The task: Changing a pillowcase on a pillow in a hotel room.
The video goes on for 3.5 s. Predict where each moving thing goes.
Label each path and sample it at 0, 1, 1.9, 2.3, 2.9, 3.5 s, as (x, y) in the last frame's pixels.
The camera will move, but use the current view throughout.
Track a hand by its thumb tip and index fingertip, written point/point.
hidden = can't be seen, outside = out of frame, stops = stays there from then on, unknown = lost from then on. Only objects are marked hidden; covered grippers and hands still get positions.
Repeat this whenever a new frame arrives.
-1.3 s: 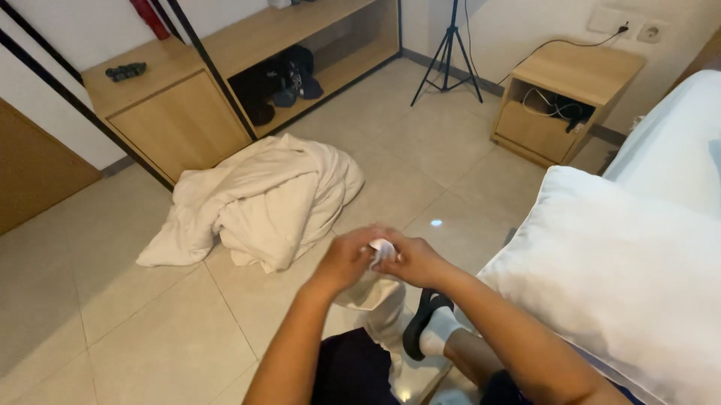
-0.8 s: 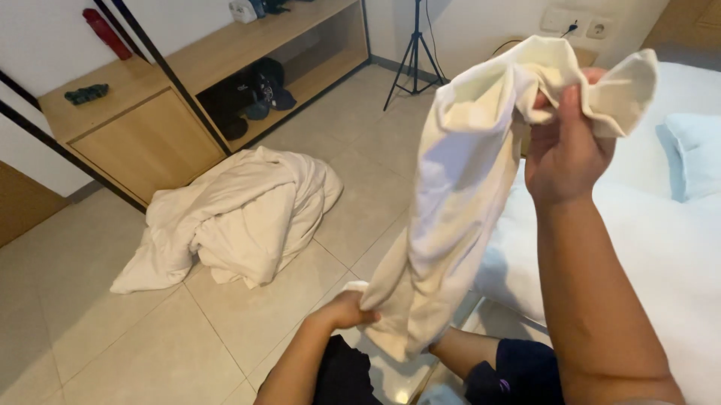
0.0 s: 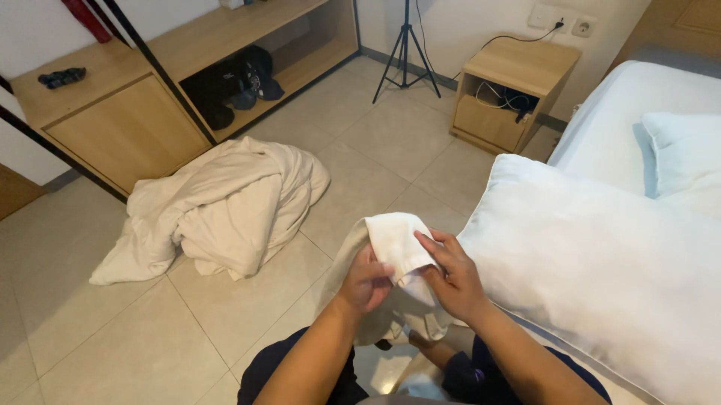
cream pillowcase: (392, 270) (379, 280) (317, 235) (347, 264) (443, 244) (521, 284)
white pillow: (603, 270) (603, 270) (603, 270) (603, 270) (603, 270) outside
left hand: (387, 260)/(403, 232) (336, 236)/(333, 224) (143, 222)/(137, 207) (306, 275)/(312, 246) (417, 232)/(426, 221) (532, 261)/(547, 247)
right hand: (426, 271)/(419, 233) (438, 227)/(430, 216) (476, 156)/(464, 127) (425, 279)/(411, 275) (601, 358)/(617, 290) outside

